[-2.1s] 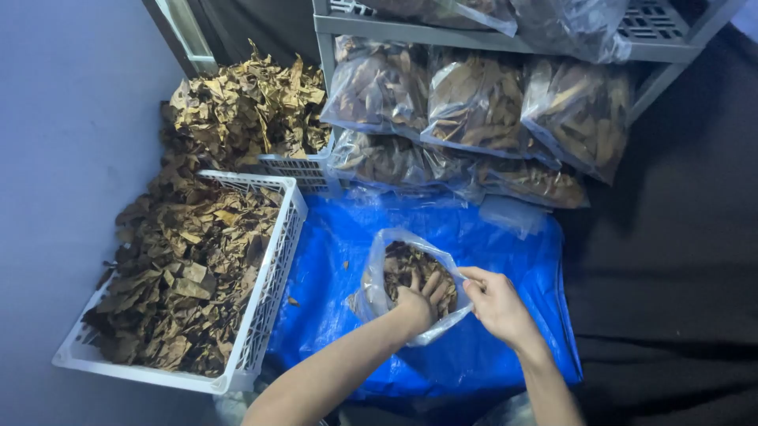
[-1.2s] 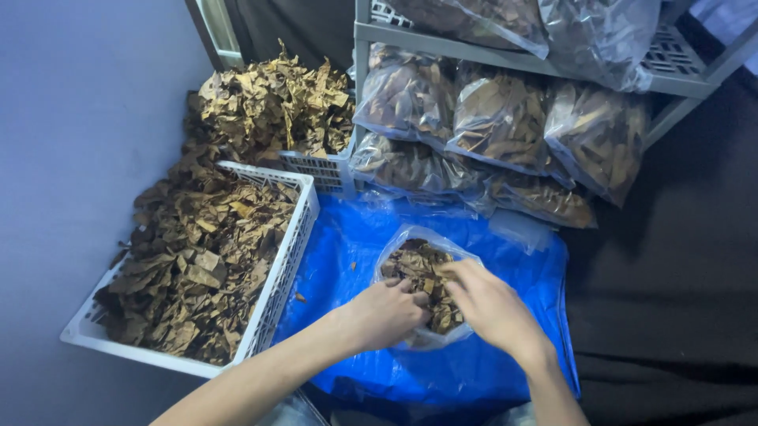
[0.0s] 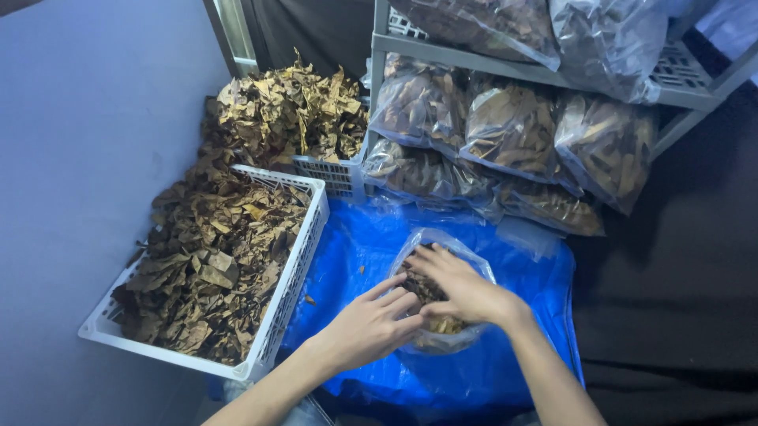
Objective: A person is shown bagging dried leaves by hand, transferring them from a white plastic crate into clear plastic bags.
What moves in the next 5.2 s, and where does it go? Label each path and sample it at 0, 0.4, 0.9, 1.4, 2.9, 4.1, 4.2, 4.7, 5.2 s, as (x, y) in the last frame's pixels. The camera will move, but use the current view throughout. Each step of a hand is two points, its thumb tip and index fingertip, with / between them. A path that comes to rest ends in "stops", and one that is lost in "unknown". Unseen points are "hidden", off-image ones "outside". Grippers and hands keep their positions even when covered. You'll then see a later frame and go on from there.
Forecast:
handful of dried leaves: hidden hidden hidden hidden (260, 230) (457, 239) (461, 267) (431, 279) hidden
left hand: (416, 327)/(412, 323) (334, 301)/(339, 282) (269, 304)/(249, 269) (266, 290)/(245, 239) (255, 285)/(239, 241) (389, 242)/(391, 235) (413, 248)/(404, 237) (398, 260)/(410, 250) (400, 258)/(414, 248)
right hand: (422, 314)/(407, 258) (409, 355)/(389, 338) (262, 300)/(259, 278) (272, 258)/(261, 214) (275, 231)/(251, 219) (443, 245)/(434, 220) (456, 264)/(447, 250) (432, 302)/(412, 260) (426, 295)/(417, 267)

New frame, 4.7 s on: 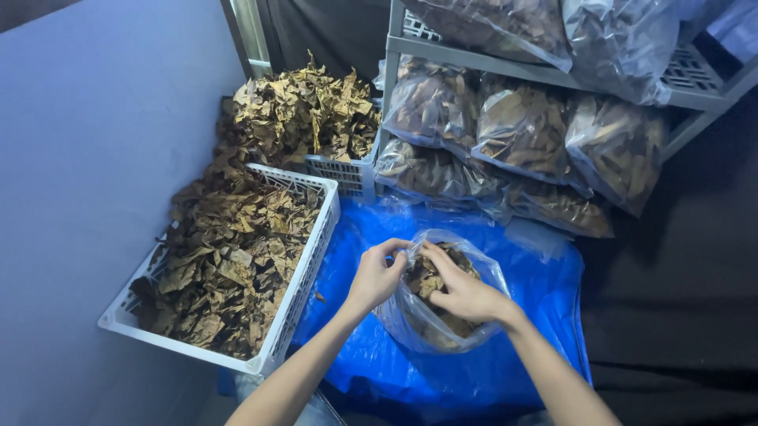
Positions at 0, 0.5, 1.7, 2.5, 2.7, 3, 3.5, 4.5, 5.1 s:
open clear plastic bag of dried leaves: (443, 296) (444, 297) (446, 294) (433, 296) (433, 298) (437, 296) (443, 295) (451, 282) (455, 298)
left hand: (403, 256)/(415, 247) (405, 254)/(419, 245) (453, 285)/(461, 275) (448, 312)/(472, 279) (447, 323)/(466, 283) (463, 323)/(473, 283) (464, 324)/(467, 261) (481, 303)/(454, 295) (402, 291)/(411, 288)
right hand: (436, 297)/(418, 256) (431, 290)/(422, 263) (426, 320)/(420, 299) (498, 278)/(489, 270) (496, 277)/(488, 272) (488, 265)/(490, 279) (487, 267)/(495, 269) (512, 256)/(512, 230) (530, 269)/(524, 245)

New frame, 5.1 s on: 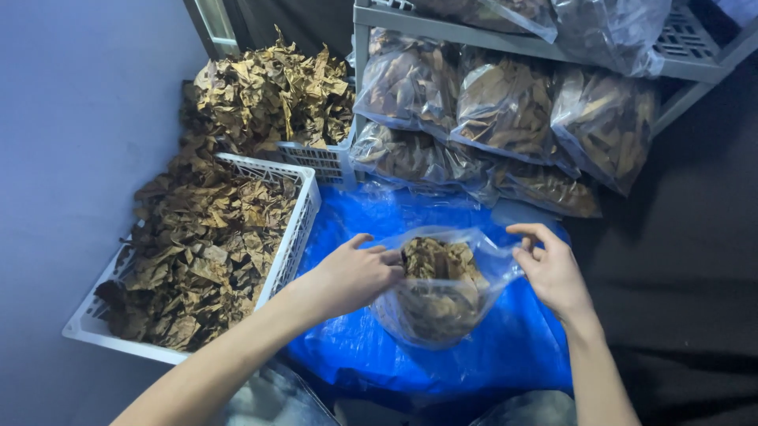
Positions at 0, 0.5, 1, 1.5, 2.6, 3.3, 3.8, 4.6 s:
open clear plastic bag of dried leaves: (441, 285) (442, 282) (432, 269) (432, 262) (435, 265) (432, 267) (451, 268) (438, 246)
left hand: (380, 285)/(391, 282) (395, 225)/(389, 224) (393, 222)/(392, 219) (392, 198)/(396, 205) (394, 289)/(402, 285) (331, 250)/(344, 243) (390, 323)/(372, 288) (380, 325)/(367, 288)
right hand: (514, 256)/(508, 231) (519, 246)/(521, 250) (526, 226)/(524, 232) (415, 298)/(396, 253) (491, 304)/(486, 305) (512, 301)/(505, 292) (389, 320)/(384, 310) (274, 229)/(256, 189)

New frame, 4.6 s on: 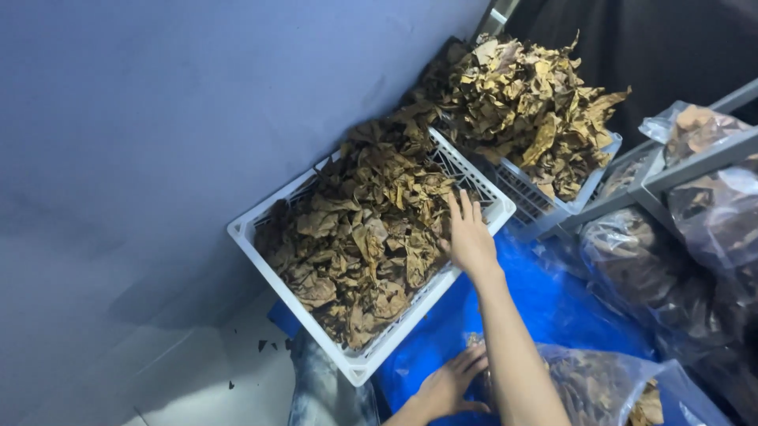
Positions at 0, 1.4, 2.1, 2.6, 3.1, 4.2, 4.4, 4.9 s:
open clear plastic bag of dried leaves: (616, 388) (593, 408) outside outside outside outside outside outside
handful of dried leaves: hidden (634, 261) outside (656, 425) outside hidden hidden hidden
left hand: (489, 412)/(490, 358) (495, 411)/(496, 355) outside/(533, 367) outside/(571, 370) outside/(567, 365) outside/(641, 415) outside (563, 422)/outside
right hand: (442, 243)/(452, 193) (636, 267)/(642, 242) outside outside/(637, 406) outside outside outside outside

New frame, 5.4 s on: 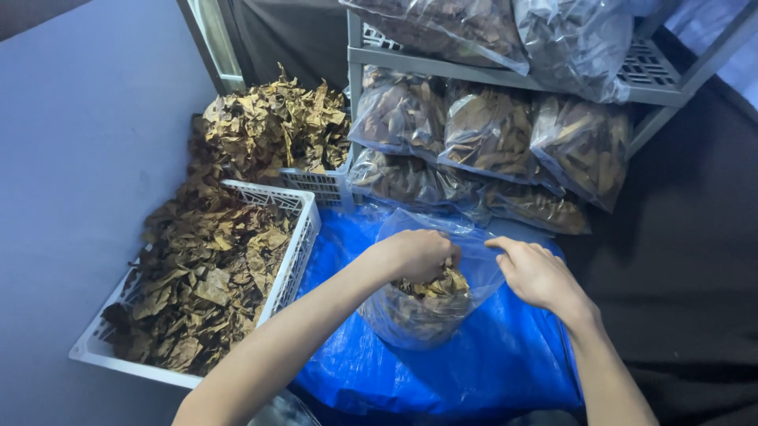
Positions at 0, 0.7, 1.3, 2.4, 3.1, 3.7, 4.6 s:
open clear plastic bag of dried leaves: (429, 282) (434, 281) (434, 281) (450, 284) (446, 283) (461, 275) (461, 275)
small dried leaf scrap: (339, 309) (339, 309) (339, 309) (372, 348) (447, 304) hidden hidden
left hand: (448, 271)/(445, 264) (386, 311)/(389, 294) (371, 253)/(378, 225) (378, 254)/(385, 238) (389, 250)/(392, 236) (249, 289)/(250, 278) (225, 294)/(196, 260)
right hand: (502, 255)/(489, 242) (502, 262)/(493, 246) (497, 266)/(489, 245) (381, 362)/(362, 356) (456, 328)/(443, 303) (327, 329)/(315, 311) (242, 270)/(239, 244)

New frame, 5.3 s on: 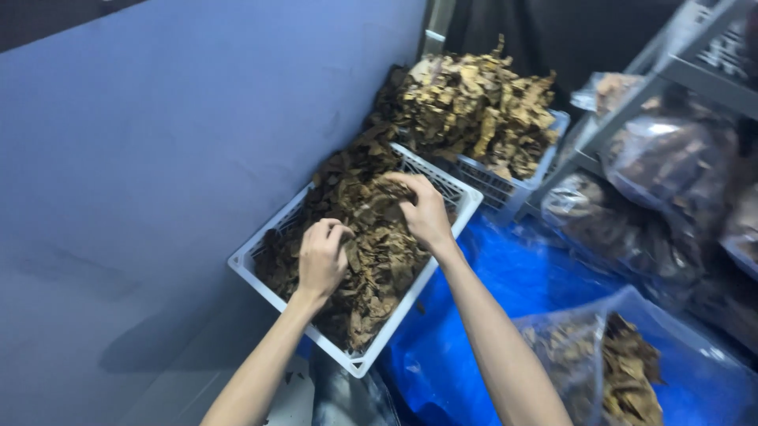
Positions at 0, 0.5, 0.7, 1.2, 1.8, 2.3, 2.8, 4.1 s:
open clear plastic bag of dried leaves: (622, 367) (622, 367) (622, 367) (569, 358) (570, 356) (563, 352) (577, 363) (573, 357)
handful of dried leaves: (391, 196) (673, 317) (738, 377) (610, 356) hidden hidden hidden hidden
left hand: (339, 242)/(349, 238) (520, 271)/(523, 259) (623, 323)/(592, 280) (596, 310)/(590, 306) (616, 308)/(614, 309) (617, 306)/(619, 314) (648, 416)/(650, 375) outside/(621, 402)
right hand: (402, 198)/(385, 172) (679, 328)/(645, 270) outside/(713, 336) (606, 369)/(607, 354) (613, 370)/(602, 338) (566, 401)/(562, 364) outside outside

